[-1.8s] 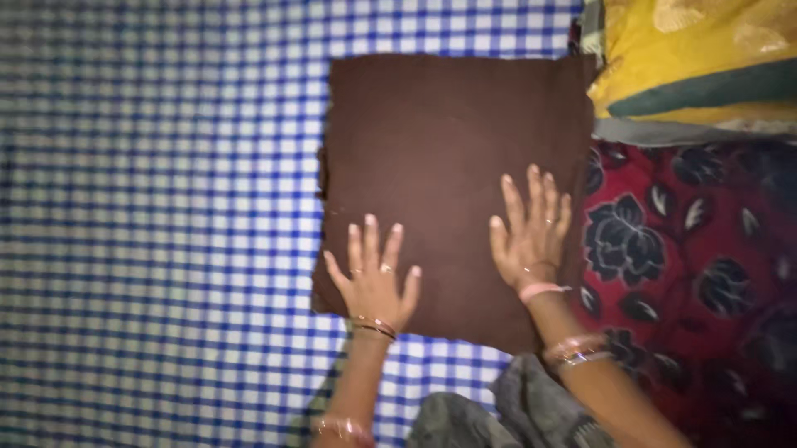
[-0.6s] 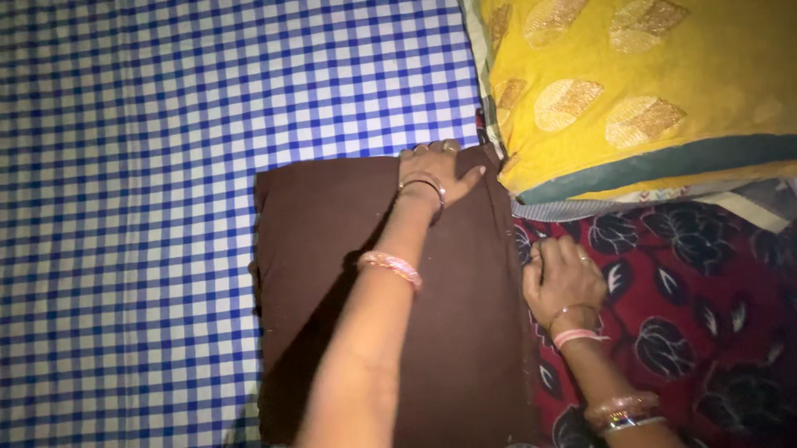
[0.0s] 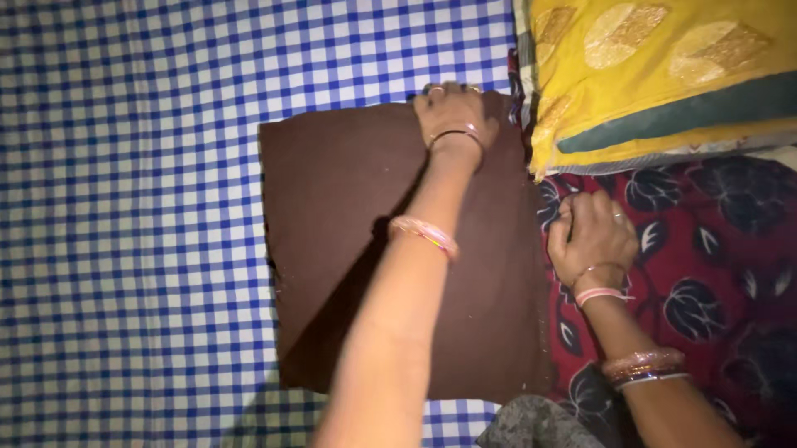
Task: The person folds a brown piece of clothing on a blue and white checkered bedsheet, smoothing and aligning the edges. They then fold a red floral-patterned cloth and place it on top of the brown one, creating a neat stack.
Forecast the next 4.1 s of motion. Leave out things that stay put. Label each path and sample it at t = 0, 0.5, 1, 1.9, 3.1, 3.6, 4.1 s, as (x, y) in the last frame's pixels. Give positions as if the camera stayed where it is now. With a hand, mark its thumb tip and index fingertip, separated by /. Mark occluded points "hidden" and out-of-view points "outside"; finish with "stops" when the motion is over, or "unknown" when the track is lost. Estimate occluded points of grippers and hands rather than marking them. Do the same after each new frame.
left hand: (494, 122)/(470, 99) (542, 250)/(541, 200) (525, 322)/(518, 264) (448, 393)/(461, 320) (490, 360)/(493, 302) (482, 352)/(488, 299) (475, 351)/(482, 299)
right hand: (563, 220)/(568, 215) (559, 217)/(567, 210) (557, 211)/(566, 204) (539, 209)/(550, 200) (551, 207)/(562, 204) (557, 204)/(569, 204) (566, 203)/(575, 204)

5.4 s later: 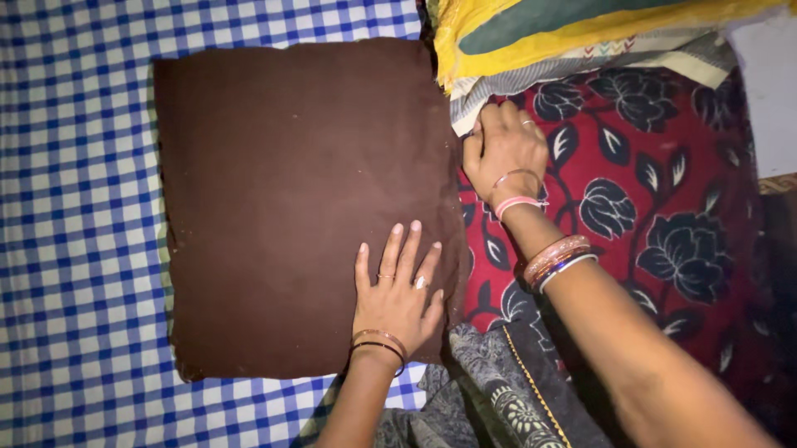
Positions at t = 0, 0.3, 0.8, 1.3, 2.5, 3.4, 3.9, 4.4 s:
left hand: (438, 297)/(434, 247) (439, 294)/(436, 244) (439, 288)/(436, 239) (440, 289)/(436, 240) (455, 268)/(454, 226) (627, 242)/(613, 190) (546, 81)/(501, 43) (471, 21)/(422, 15)
right hand: (474, 134)/(483, 127) (474, 135)/(483, 127) (468, 131)/(483, 126) (469, 125)/(483, 121) (470, 313)/(472, 266) (649, 216)/(646, 178) (620, 61)/(646, 10) outside

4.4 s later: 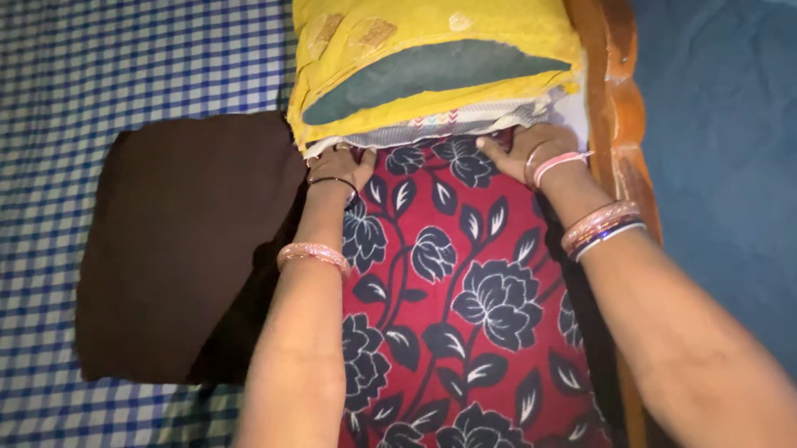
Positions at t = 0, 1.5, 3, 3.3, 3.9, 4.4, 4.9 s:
red floral-patterned pillow: (448, 305) (481, 354) (455, 360) (455, 360) (455, 360) (455, 360) (454, 338)
left hand: (372, 150)/(341, 142) outside/(319, 424) (425, 417)/(412, 353) (439, 375)/(412, 319) (431, 380)/(406, 324) (436, 378)/(409, 321) (436, 379)/(412, 318)
right hand: (481, 143)/(520, 133) outside (427, 433)/(431, 380) (462, 330)/(460, 287) (426, 250)/(438, 209) (480, 196)/(512, 170) (485, 208)/(511, 197)

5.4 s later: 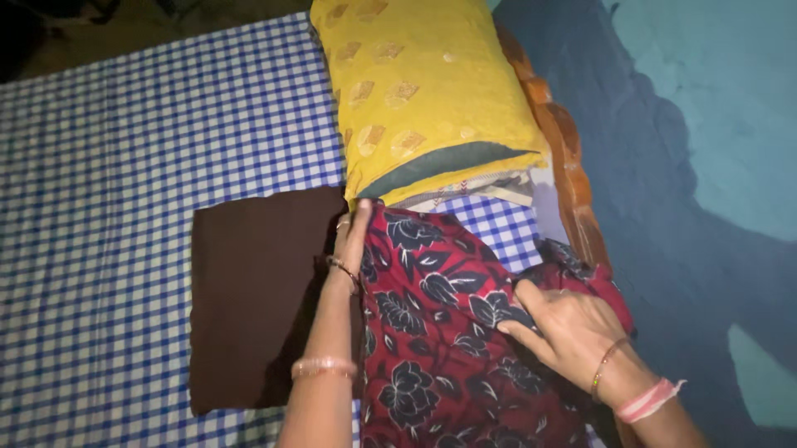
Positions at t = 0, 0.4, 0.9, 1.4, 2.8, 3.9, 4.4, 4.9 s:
red floral-patterned pillow: (458, 355) (462, 346) outside (469, 362) (569, 418) outside outside outside
left hand: (368, 205)/(368, 207) (344, 233)/(354, 237) (141, 234)/(211, 216) (230, 203)/(272, 196) (170, 240)/(205, 226) (276, 442)/(303, 306) outside outside
right hand: (502, 324)/(521, 295) (517, 321)/(541, 304) outside (715, 344)/(786, 313) outside outside (764, 375)/(708, 319) outside

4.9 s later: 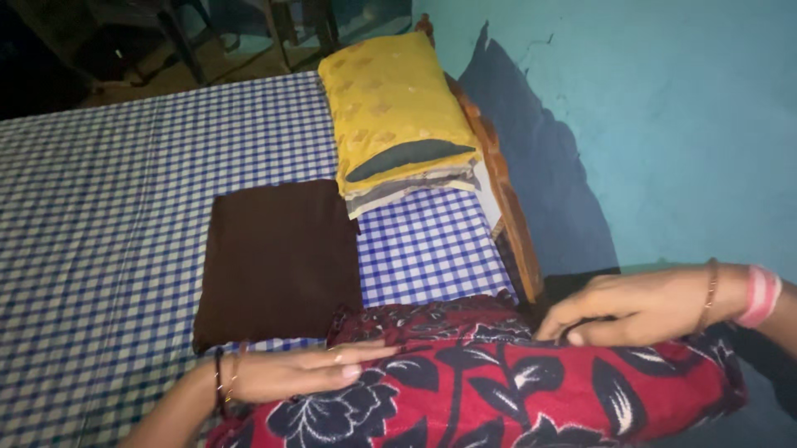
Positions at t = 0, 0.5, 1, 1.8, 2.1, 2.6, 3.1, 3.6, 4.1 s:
red floral-patterned pillow: (479, 386) (483, 390) (469, 383) (471, 386) (436, 335) (440, 263) (425, 264) (442, 227) (460, 256)
left hand: (355, 374)/(387, 355) (444, 382)/(493, 354) (422, 354)/(431, 325) outside/(383, 357) (330, 336)/(346, 310) (297, 207)/(287, 194) (295, 233)/(289, 218) (264, 208)/(245, 183) (351, 281)/(320, 267)
right hand: (575, 343)/(540, 344) (552, 397)/(493, 355) (547, 348)/(501, 308) outside/(551, 350) (615, 333)/(564, 279) (602, 181)/(609, 141) (585, 179)/(591, 165) (697, 152)/(647, 177) (622, 171)/(596, 186)

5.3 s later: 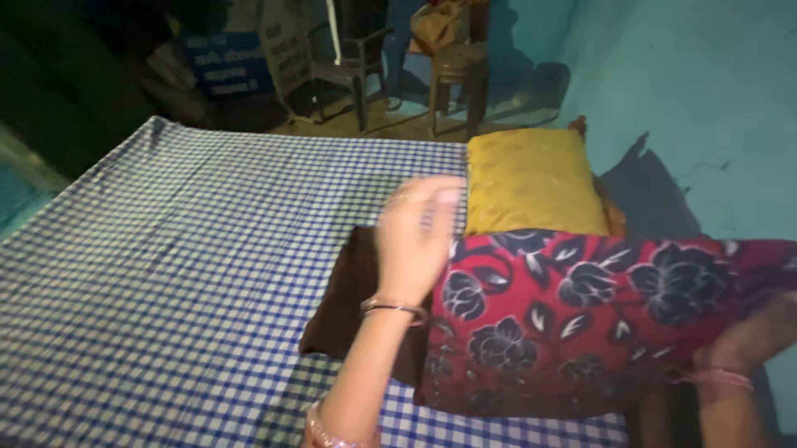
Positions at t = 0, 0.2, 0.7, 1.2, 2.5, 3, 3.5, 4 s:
red floral-patterned pillow: (579, 324) (575, 327) (568, 322) (568, 322) (553, 317) (564, 320) (569, 315) (551, 313)
left hand: (447, 197)/(453, 189) (632, 276)/(597, 237) (627, 284)/(589, 259) (624, 284)/(591, 258) (634, 281)/(620, 206) (727, 289)/(692, 238) (480, 285)/(485, 262) (432, 280)/(435, 260)
right hand: (792, 299)/(760, 296) (780, 293)/(734, 297) outside/(779, 259) outside/(782, 244) (718, 258)/(697, 248) (723, 282)/(706, 256) (711, 271)/(708, 254) (706, 273)/(699, 261)

